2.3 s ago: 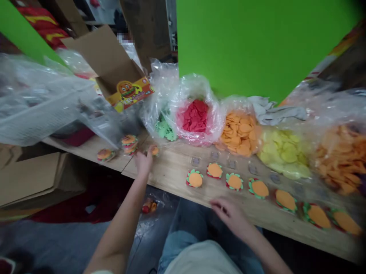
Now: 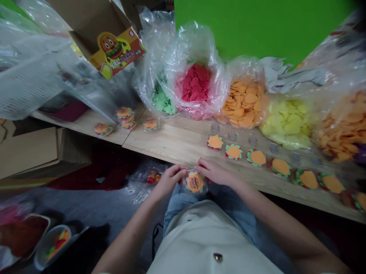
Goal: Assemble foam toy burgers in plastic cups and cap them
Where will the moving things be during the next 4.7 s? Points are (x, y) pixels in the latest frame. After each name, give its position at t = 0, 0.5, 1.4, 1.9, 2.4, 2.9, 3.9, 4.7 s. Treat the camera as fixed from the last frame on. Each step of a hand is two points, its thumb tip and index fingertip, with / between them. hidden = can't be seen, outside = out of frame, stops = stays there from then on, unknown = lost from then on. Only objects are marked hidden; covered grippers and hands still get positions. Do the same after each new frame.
foam toy burger in clear plastic case: (194, 182) (214, 224) (224, 227) (225, 216) (231, 210) (231, 226) (245, 225) (249, 230)
left hand: (187, 172)/(188, 173) (205, 205)/(204, 208) (218, 208)/(217, 207) (218, 205)/(215, 203) (222, 203)/(220, 198) (227, 208)/(223, 205) (238, 211)/(233, 209) (241, 216)/(235, 212)
right hand: (198, 169)/(200, 171) (218, 205)/(221, 213) (222, 211)/(229, 215) (233, 205)/(234, 214) (237, 204)/(238, 214) (231, 215)/(236, 221) (247, 212)/(252, 224) (244, 217)/(249, 226)

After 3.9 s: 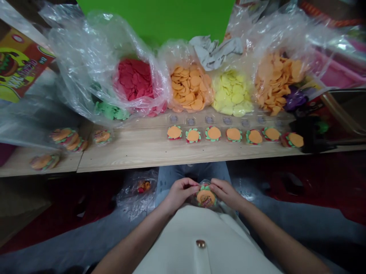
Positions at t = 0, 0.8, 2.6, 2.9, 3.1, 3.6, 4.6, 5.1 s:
foam toy burger in clear plastic case: (206, 198) (204, 202) (228, 146) (229, 137) (223, 133) (203, 137) (187, 136) (21, 174)
left hand: (200, 188)/(198, 188) (201, 193)/(200, 191) (249, 145)/(236, 134) (246, 133)/(239, 125) (231, 129)/(229, 125) (202, 136)/(198, 128) (185, 141)/(175, 129) (7, 180)/(20, 177)
right hand: (209, 186)/(217, 194) (205, 192)/(213, 197) (346, 146)/(339, 150) unknown

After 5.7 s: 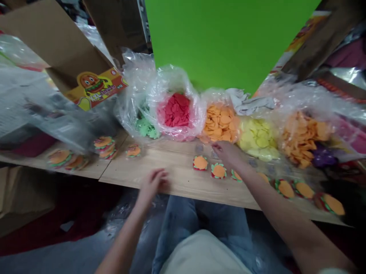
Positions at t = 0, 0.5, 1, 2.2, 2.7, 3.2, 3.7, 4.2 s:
foam toy burger in clear plastic case: (200, 163) (190, 171) (186, 183) (220, 239) (212, 254) (216, 240) (211, 249) (214, 208)
left hand: (158, 171)/(157, 172) (183, 172)/(181, 174) (179, 181)/(178, 182) (211, 236)/(209, 223) (212, 240)/(211, 241) (216, 221)/(214, 222) (212, 231)/(209, 231) (203, 205)/(205, 205)
right hand: (213, 150)/(212, 150) (199, 156)/(193, 152) (196, 197)/(191, 182) (227, 223)/(229, 232) (221, 241)/(220, 245) (218, 221)/(220, 226) (223, 240)/(223, 247) (230, 206)/(227, 214)

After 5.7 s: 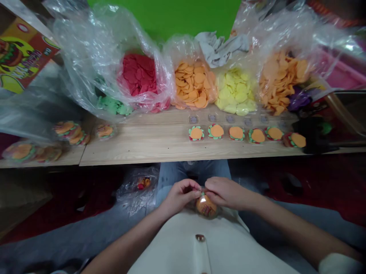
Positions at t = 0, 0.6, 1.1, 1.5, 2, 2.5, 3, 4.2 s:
foam toy burger in clear plastic case: (206, 205) (209, 206) (210, 208) (209, 205) (206, 209) (201, 205) (199, 209) (202, 194)
left hand: (202, 193)/(201, 191) (205, 194)/(204, 192) (206, 190)/(204, 194) (205, 191)/(211, 194) (211, 198)/(213, 200) (206, 193)/(211, 194) (206, 196)/(205, 200) (193, 182)/(195, 179)
right hand: (208, 193)/(213, 196) (214, 198)/(217, 200) (212, 196)/(215, 198) (221, 201)/(223, 205) (218, 205)/(216, 206) (211, 199)/(211, 201) (208, 203)/(209, 205) (210, 179)/(211, 184)

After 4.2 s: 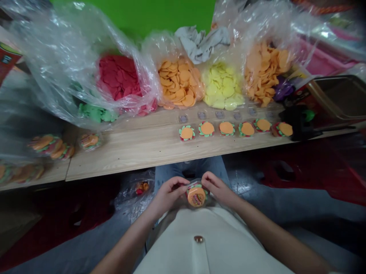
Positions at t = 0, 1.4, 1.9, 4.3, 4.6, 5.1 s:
foam toy burger in clear plastic case: (197, 196) (213, 141) (216, 143) outside stops
foam toy burger in clear plastic case: (186, 133) (186, 133) (186, 133) (186, 133) (186, 133) (168, 150)
left hand: (187, 185)/(189, 181) (235, 136)/(226, 126) (240, 137)/(230, 127) (42, 167)/(49, 166) (175, 140)/(176, 142) (160, 151)/(159, 155)
right hand: (203, 179)/(205, 184) (333, 122)/(326, 126) (325, 135)/(319, 136) (182, 148)/(179, 148) (183, 107)/(183, 107) (177, 118)/(179, 116)

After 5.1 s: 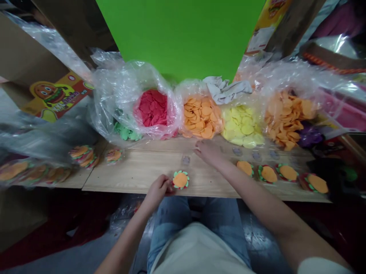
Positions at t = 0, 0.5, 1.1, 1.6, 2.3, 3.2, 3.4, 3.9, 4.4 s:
foam toy burger in clear plastic case: (181, 180) (177, 188) (185, 208) (192, 262) (198, 258) (200, 256) (202, 236) (197, 246) (202, 259)
left hand: (173, 180)/(172, 183) (170, 187)/(169, 189) (173, 202)/(173, 206) (181, 241)/(179, 245) (195, 236)/(194, 235) (199, 235)/(198, 236) (194, 226)/(196, 222) (192, 229)/(193, 223) (200, 238)/(202, 241)
right hand: (195, 150)/(196, 147) (186, 205)/(176, 190) (191, 198)/(193, 199) (198, 239)/(205, 247) (199, 240)/(208, 246) (204, 241)/(215, 250) (210, 228)/(216, 239) (204, 235)/(211, 242) (208, 249)/(213, 254)

